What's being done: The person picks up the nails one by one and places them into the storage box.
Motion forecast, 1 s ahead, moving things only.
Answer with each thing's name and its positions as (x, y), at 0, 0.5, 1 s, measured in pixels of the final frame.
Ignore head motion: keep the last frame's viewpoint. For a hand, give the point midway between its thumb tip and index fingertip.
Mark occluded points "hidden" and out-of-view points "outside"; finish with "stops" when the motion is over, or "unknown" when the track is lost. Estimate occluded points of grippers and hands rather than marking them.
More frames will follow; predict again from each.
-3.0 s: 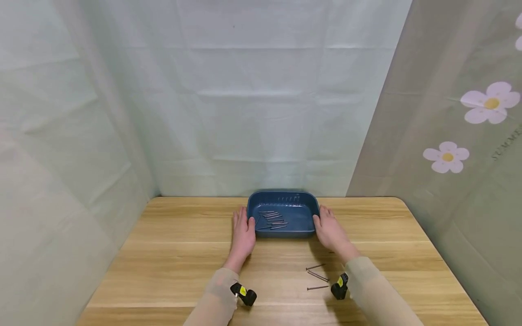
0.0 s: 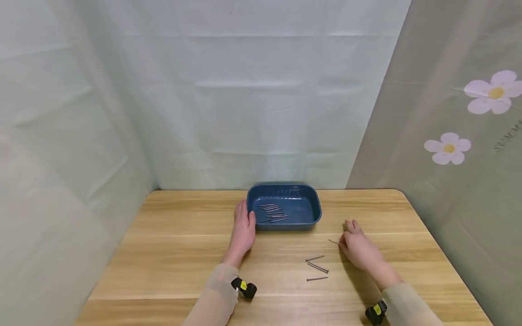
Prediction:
dark metal nail: (334, 242) (337, 232) hidden

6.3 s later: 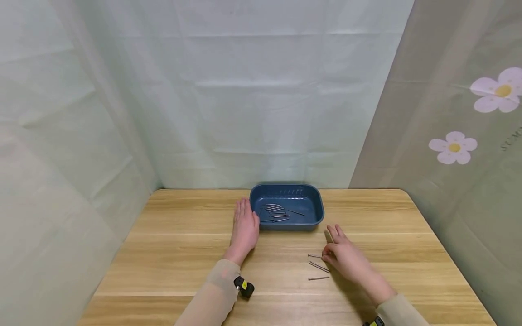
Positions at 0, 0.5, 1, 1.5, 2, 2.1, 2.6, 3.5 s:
dark metal nail: (316, 256) (318, 255) (318, 253) (318, 253) (320, 252) (321, 248) (323, 236) hidden
right hand: (316, 259) (319, 259) (319, 260) (319, 259) (322, 256) (322, 253) (320, 239) unknown

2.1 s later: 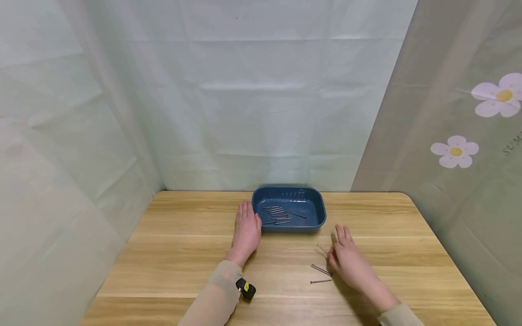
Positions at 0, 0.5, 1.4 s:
dark metal nail: (323, 251) (325, 238) hidden
right hand: (324, 256) (322, 242) unknown

